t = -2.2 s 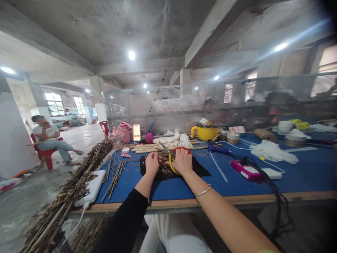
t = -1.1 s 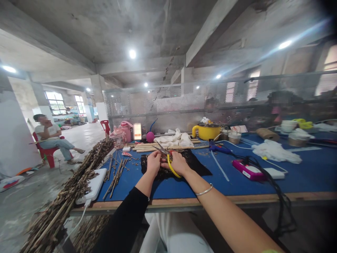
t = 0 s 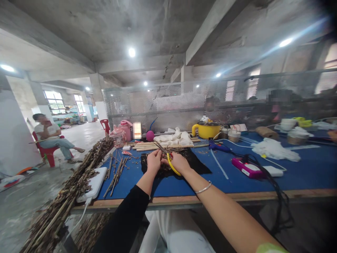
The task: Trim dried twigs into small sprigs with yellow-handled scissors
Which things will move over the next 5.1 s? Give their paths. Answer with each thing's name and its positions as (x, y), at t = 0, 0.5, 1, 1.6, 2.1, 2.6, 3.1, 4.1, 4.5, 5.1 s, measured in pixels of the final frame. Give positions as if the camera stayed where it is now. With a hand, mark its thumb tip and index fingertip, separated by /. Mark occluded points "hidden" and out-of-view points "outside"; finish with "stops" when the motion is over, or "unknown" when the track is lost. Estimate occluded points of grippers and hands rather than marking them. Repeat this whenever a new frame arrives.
yellow-handled scissors: (167, 154) (170, 152) (173, 150) (178, 149) (188, 148) (189, 150) (188, 150) (169, 154) stops
dried twig: (161, 149) (162, 151) (163, 150) (169, 153) (181, 143) (183, 143) (182, 143) (163, 151) stops
left hand: (162, 151)/(164, 153) (161, 153)/(160, 152) (161, 152)/(161, 153) (165, 153)/(166, 156) (162, 155)/(164, 157) (152, 152)/(155, 154) (157, 150)/(158, 150) (163, 155)/(163, 152) (164, 155)/(164, 154) (164, 154)/(165, 155)
right hand: (162, 161)/(170, 158) (167, 157)/(177, 152) (169, 153)/(177, 152) (175, 149)/(177, 151) (185, 151)/(191, 148) (185, 153)/(190, 153) (185, 152)/(190, 154) (165, 163)/(171, 153) (165, 163)/(172, 154) (165, 163)/(172, 157)

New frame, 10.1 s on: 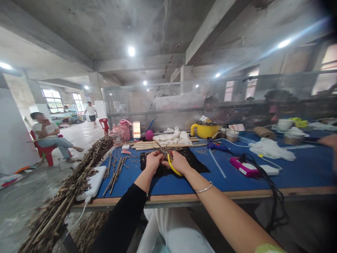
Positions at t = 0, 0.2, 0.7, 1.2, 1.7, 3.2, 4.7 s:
left hand: (165, 154)/(164, 152) (166, 153)/(165, 152) (166, 154)/(165, 152) (164, 153)/(164, 152) (163, 151)/(162, 151) (163, 153)/(164, 154) (154, 149)/(155, 149)

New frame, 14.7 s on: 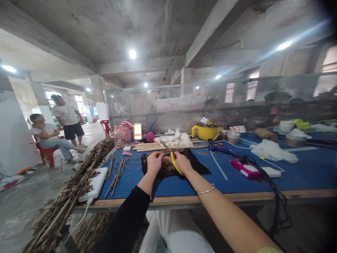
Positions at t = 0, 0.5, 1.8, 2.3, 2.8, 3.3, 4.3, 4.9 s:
yellow-handled scissors: (172, 154) (172, 154) (169, 157) (169, 157) (169, 156) (177, 157) (176, 144) (177, 147)
left hand: (163, 154)/(163, 156) (168, 162)/(170, 162) (159, 155)/(163, 154) (160, 153)/(163, 155) (161, 154)/(163, 155) (147, 155)/(149, 152) (149, 161)/(152, 157) (152, 155)/(152, 153)
right hand: (167, 158)/(173, 157) (171, 159)/(169, 154) (164, 165)/(169, 158) (164, 163)/(171, 160) (164, 162)/(171, 160) (180, 160)/(179, 159) (179, 148)/(177, 145) (179, 152)/(179, 148)

